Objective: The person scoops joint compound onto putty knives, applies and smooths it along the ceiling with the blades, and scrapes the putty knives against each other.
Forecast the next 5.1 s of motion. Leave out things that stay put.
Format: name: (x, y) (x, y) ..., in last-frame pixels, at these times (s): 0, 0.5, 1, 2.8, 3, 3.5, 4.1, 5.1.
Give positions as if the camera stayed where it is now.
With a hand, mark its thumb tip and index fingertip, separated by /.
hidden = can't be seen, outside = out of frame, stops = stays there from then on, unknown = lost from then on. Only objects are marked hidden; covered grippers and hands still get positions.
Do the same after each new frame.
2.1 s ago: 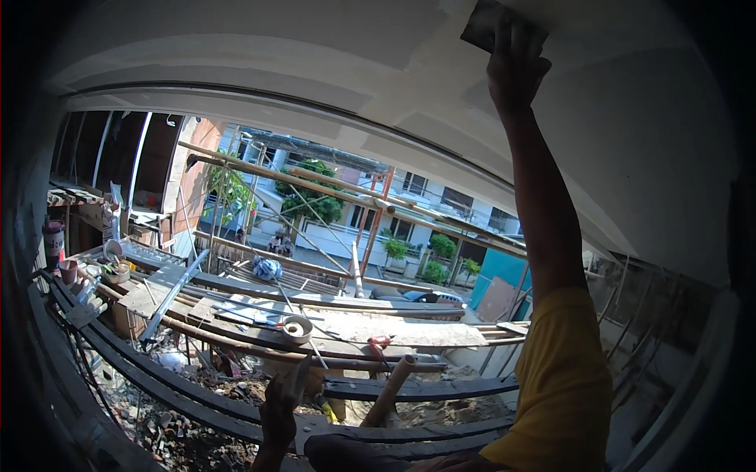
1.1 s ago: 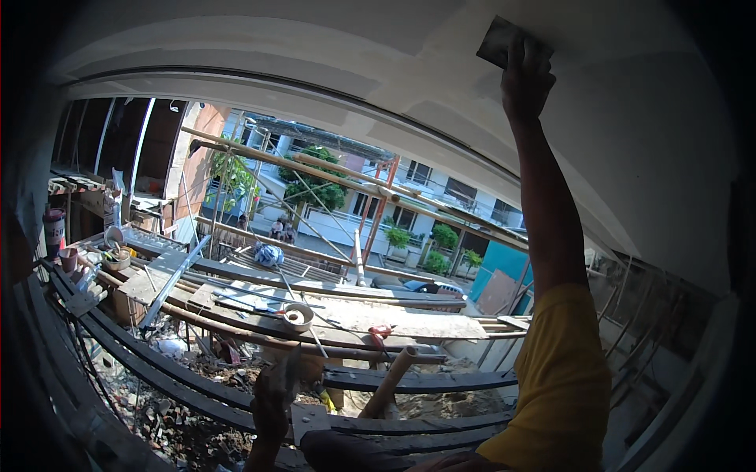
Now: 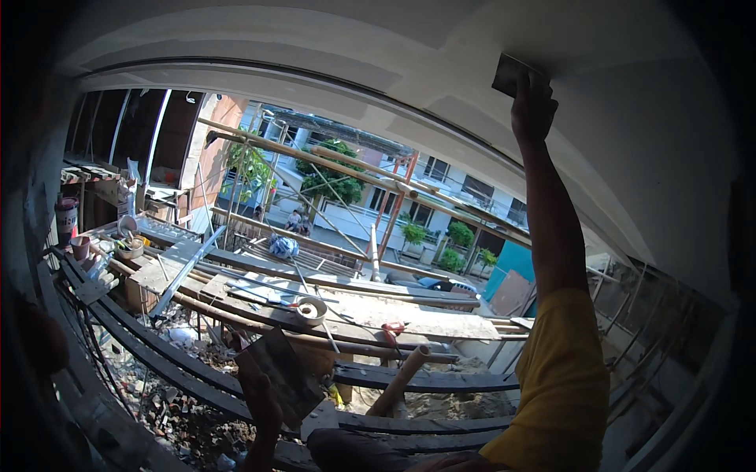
small metal putty blade: (521, 78) (326, 367) (350, 366) outside (545, 24) hidden hidden hidden
wide putty blade with wooden grip: (281, 378) (306, 384) (319, 369) (329, 364) (334, 364) stops
left hand: (268, 378)/(253, 362) (277, 369)/(299, 366) (320, 393)/(319, 383) (328, 386)/(328, 366) (331, 390)/(331, 368) (331, 389)/(316, 363) (332, 387)/(324, 362) (336, 389)/(318, 364)
right hand: (525, 92)/(525, 68) (334, 381)/(311, 364) (345, 361)/(351, 363) unknown

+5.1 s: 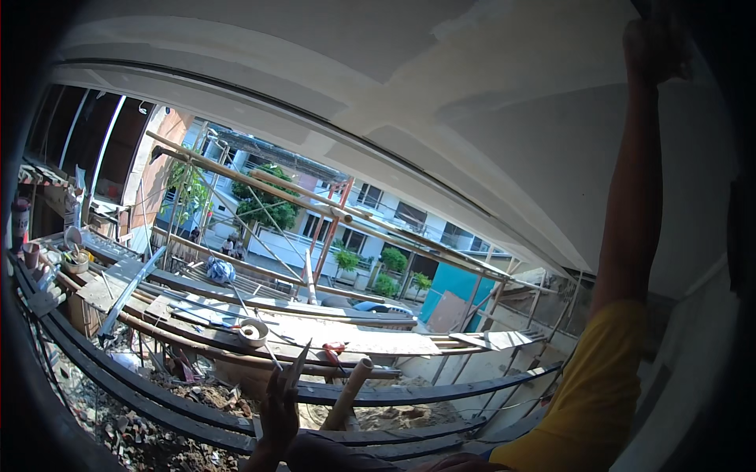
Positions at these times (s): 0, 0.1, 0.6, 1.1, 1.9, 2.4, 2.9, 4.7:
small metal putty blade: (598, 17) (588, 19) (424, 110) (369, 306) hidden hidden hidden hidden
wide putty blade with wooden grip: (295, 368) (296, 367) (284, 381) (293, 368) (286, 359) (304, 368) (309, 372) (306, 376)
left hand: (294, 389)/(276, 367) (294, 390)/(275, 369) (255, 373)/(260, 362) (275, 367)/(273, 350) (272, 356)/(252, 337) (288, 364)/(266, 343) (294, 369)/(271, 350) (298, 375)/(275, 353)

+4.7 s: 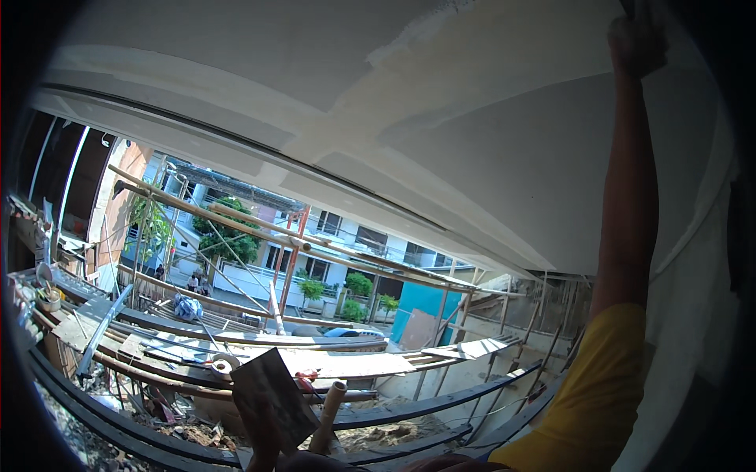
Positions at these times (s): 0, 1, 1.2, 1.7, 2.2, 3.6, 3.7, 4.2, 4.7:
small metal putty blade: (631, 8) (652, 26) (569, 43) (498, 54) hidden (287, 353) (269, 378) (247, 380) (260, 383)
wide putty blade with wooden grip: (275, 399) (269, 396) (269, 395) (266, 399) (284, 396) (209, 374) (228, 374) (230, 403) (244, 386)
left hand: (267, 398)/(243, 379) (258, 392)/(235, 378) (256, 394)/(231, 378) (257, 397)/(231, 381) (274, 393)/(249, 376) (204, 391)/(180, 379) (231, 405)/(205, 390) (195, 396)/(194, 386) (242, 409)/(235, 399)

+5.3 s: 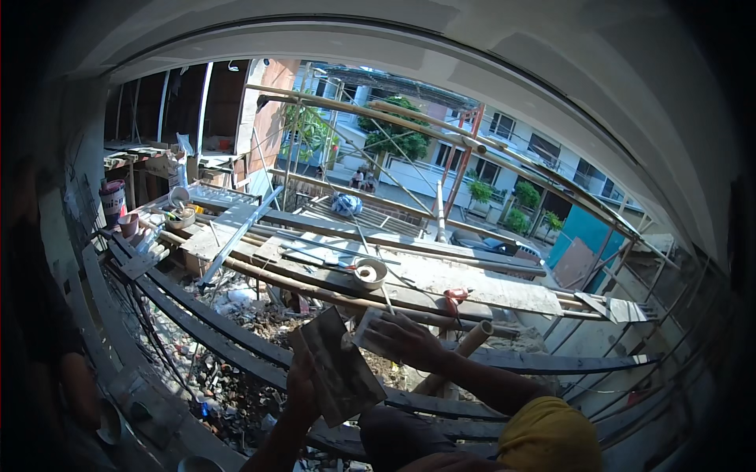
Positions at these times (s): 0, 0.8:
small metal putty blade: (376, 333) (383, 255)
wide putty blade with wooden grip: (338, 367) (281, 344)
left hand: (309, 351)/(316, 342) (280, 360)/(265, 348)
right hand: (387, 351)/(369, 334) (396, 259)/(386, 265)

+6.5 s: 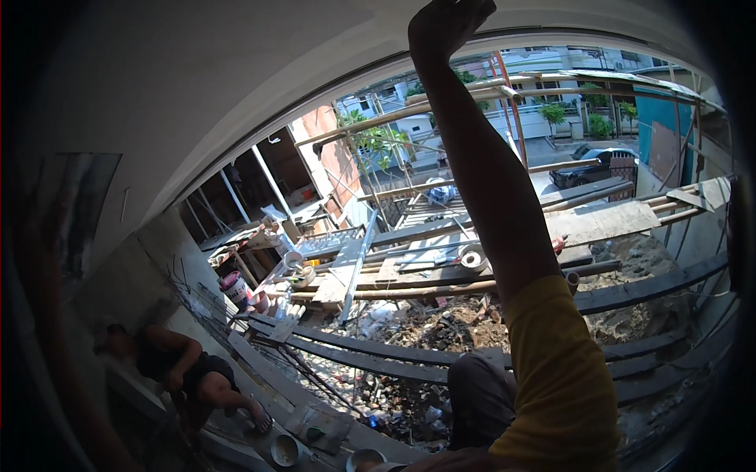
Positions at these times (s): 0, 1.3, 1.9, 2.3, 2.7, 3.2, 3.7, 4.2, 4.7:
small metal putty blade: hidden outside (348, 30) (437, 14) (190, 1) (455, 7) (289, 8) outside (341, 145)
wide putty blade with wooden grip: (77, 215) hidden (82, 224) (83, 217) (83, 211) (84, 212) (82, 215) (80, 219) (69, 250)
right hand: outside outside (328, 48)/(356, 16) (425, 2)/outside outside outside (287, 10)/outside outside (329, 172)/(328, 156)

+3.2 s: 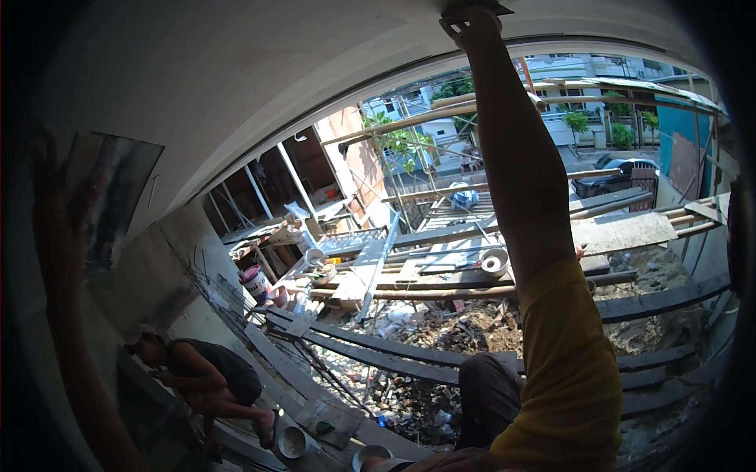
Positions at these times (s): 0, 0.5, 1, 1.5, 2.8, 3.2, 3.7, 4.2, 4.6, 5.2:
small metal putty blade: (475, 12) (322, 12) outside (371, 143) (351, 363) (335, 380) (330, 387) stops
wide putty blade with wooden grip: (112, 198) (110, 201) (108, 204) (94, 234) (320, 388) (312, 393) (310, 400) stops
right hand: (461, 2)/(460, 0) (319, 14)/outside outside (360, 168)/(358, 153) (350, 357)/(343, 357) (335, 372)/(330, 374) (328, 379)/(325, 379) stops

